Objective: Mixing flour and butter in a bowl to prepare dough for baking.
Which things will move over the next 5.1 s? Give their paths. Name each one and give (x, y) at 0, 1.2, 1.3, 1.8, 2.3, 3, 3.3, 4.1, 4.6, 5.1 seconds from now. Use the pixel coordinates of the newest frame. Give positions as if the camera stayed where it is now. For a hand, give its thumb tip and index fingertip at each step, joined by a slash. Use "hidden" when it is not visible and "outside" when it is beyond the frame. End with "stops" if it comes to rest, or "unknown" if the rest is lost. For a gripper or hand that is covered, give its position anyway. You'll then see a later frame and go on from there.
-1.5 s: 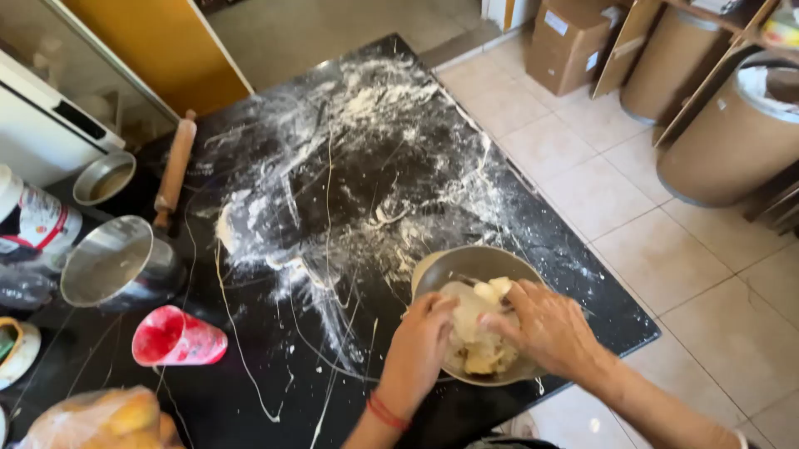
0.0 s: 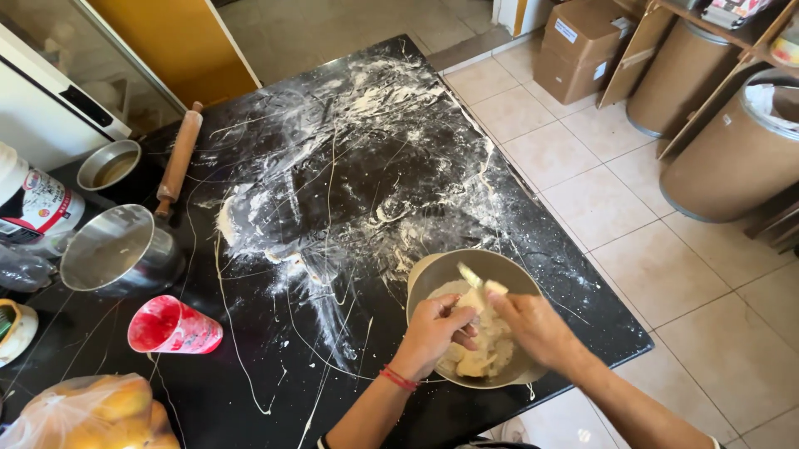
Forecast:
small knife: (478, 283) (493, 298) (491, 296) (494, 286) (483, 300) (483, 307) (481, 289) (479, 300) (469, 314) (469, 312)
left hand: (472, 312)/(475, 313) (468, 341)/(462, 323) (486, 355)/(471, 348) (472, 335)/(468, 336) (454, 312)/(463, 308) (455, 316)/(465, 301) (459, 321)/(472, 318) (463, 325)/(467, 302) (457, 322)/(456, 305) (466, 323)/(460, 315)
right hand: (489, 301)/(512, 336) (491, 306)/(524, 313) (498, 297)/(529, 314) (510, 295)/(522, 301) (471, 343)/(510, 331) (481, 329)/(489, 347) (498, 306)/(499, 344) (484, 322)/(502, 349) (479, 327)/(497, 360) (474, 326)/(499, 362)

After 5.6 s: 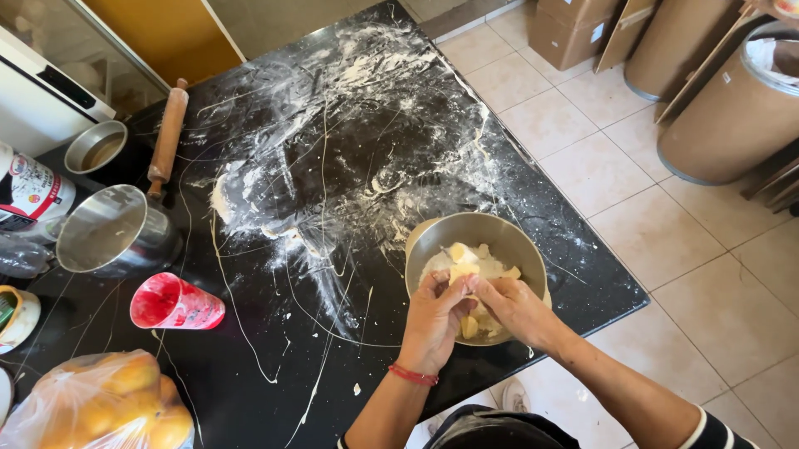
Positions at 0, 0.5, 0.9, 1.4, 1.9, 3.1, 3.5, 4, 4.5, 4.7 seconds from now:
small knife: (462, 266) (469, 259) (467, 253) (460, 257) (494, 249) (473, 264) (464, 261) (482, 240) (483, 229) (483, 227)
butter chunk: hidden hidden hidden hidden hidden (476, 282) (457, 271) hidden hidden hidden
left hand: (460, 283)/(460, 276) (455, 283)/(462, 282) (448, 280)/(453, 275) (463, 272)/(459, 263) (476, 293)/(477, 297) (465, 283)/(470, 291) (448, 266)/(452, 278) (489, 303)/(482, 308) (499, 292)/(495, 295) (500, 303)/(496, 307)
right hand: (477, 284)/(488, 316) (470, 291)/(492, 306) (482, 273)/(501, 314) (476, 265)/(489, 301) (511, 251)/(532, 251) (470, 298)/(501, 300) (476, 269)/(501, 303) (497, 235)/(522, 253) (507, 245)/(510, 239) (511, 244)/(506, 235)

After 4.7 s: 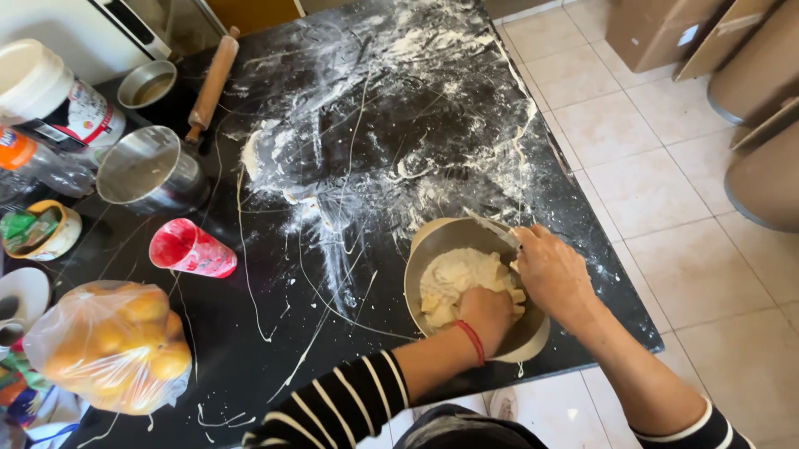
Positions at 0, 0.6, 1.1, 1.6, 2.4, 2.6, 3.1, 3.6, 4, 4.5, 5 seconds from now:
small knife: (497, 229) (515, 232) (489, 240) (479, 247) (472, 251) (502, 267) (492, 264) (483, 262) (482, 273) (491, 285) (463, 281)
butter chunk: hidden hidden (484, 283) (478, 258) (465, 262) hidden hidden hidden hidden hidden hidden
left hand: (503, 308)/(498, 311) (508, 316)/(495, 315) (486, 296)/(478, 280) (470, 264)/(484, 260) (463, 264)/(466, 267) (456, 304)/(451, 253) (451, 309)/(450, 314) (461, 306)/(472, 288) (467, 312)/(474, 295) (466, 306)/(468, 293) (473, 300)/(473, 293)
right hand: (521, 254)/(519, 243) (527, 255)/(526, 237) (509, 262)/(506, 255) (481, 274)/(500, 301) (477, 267)/(504, 301) (492, 278)/(525, 272) (501, 284)/(528, 285) (488, 282)/(503, 285) (468, 311)/(508, 314) (481, 300)/(511, 336) (481, 301)/(497, 340)

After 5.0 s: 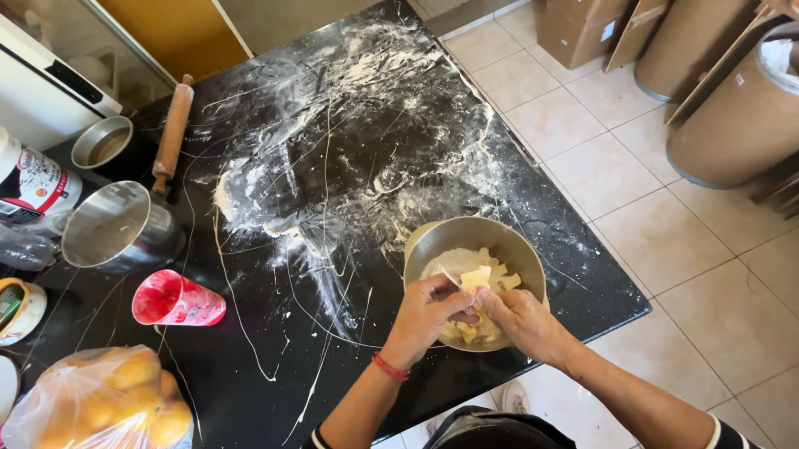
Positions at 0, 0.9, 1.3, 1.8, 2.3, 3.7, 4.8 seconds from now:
small knife: (459, 282) (470, 282) (481, 264) (492, 247) (497, 248) (469, 265) hidden
left hand: (473, 298)/(471, 292) (449, 315)/(457, 297) (457, 335)/(451, 334) (446, 285)/(443, 287) (474, 332)/(472, 336) (457, 288)/(467, 279) (500, 308)/(496, 307)
right hand: (480, 297)/(502, 332) (480, 289)/(512, 306) (485, 278)/(515, 276) (502, 261)/(527, 256) (507, 260)/(529, 254) (468, 301)/(497, 309) (490, 261)/(512, 262)

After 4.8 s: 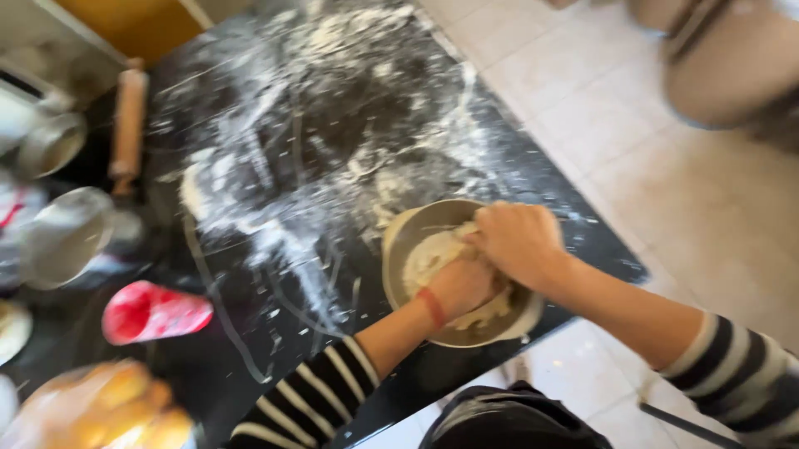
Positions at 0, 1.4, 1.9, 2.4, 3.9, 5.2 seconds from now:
metal mixing bowl with handles: (459, 273) (450, 272) (450, 272) (449, 266) (437, 295) (437, 295)
small knife: hidden (445, 267) (464, 252) (473, 227) (469, 217) (433, 269)
left hand: (487, 281)/(483, 280) (447, 278)/(446, 281) (438, 290)/(450, 278) (493, 288)/(496, 280) (442, 302)/(440, 273) (442, 307)/(437, 287)
right hand: (472, 238)/(495, 236) (451, 285)/(490, 298) (474, 245)/(510, 258) (492, 229)/(496, 228) (492, 223)/(487, 224) (436, 312)/(476, 307)

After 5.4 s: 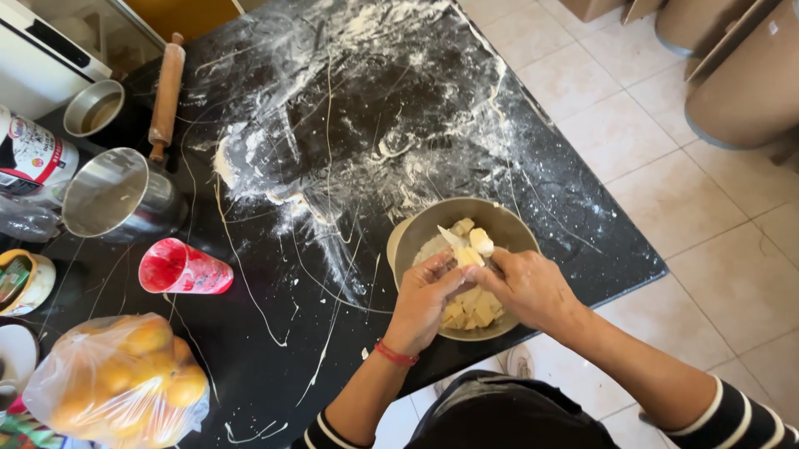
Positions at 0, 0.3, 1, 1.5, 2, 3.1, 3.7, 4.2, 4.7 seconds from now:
metal mixing bowl with handles: (466, 268) (466, 268) (460, 267) (471, 269) (470, 265) (441, 288) stops
small knife: (462, 247) (453, 255) (498, 230) (501, 230) (498, 226) (471, 236) (453, 250) (454, 254) (426, 272)
butter chunk: hidden hidden hidden hidden hidden (449, 283) (432, 262) (440, 275) (432, 274)
left hand: (470, 271)/(467, 261) (465, 265)/(462, 257) (453, 259)/(445, 244) (485, 318)/(479, 304) (483, 287)/(481, 258) (446, 307)/(452, 273) (436, 268)/(435, 250) (437, 278)/(446, 268) (428, 286)/(427, 270)
right hand: (466, 273)/(502, 286) (470, 258)/(494, 289) (500, 249)/(526, 236) (536, 237)/(534, 228) (532, 236)/(531, 227) (478, 265)/(489, 234) (465, 274)/(484, 274) (444, 298)/(478, 299) (444, 286)/(470, 320)

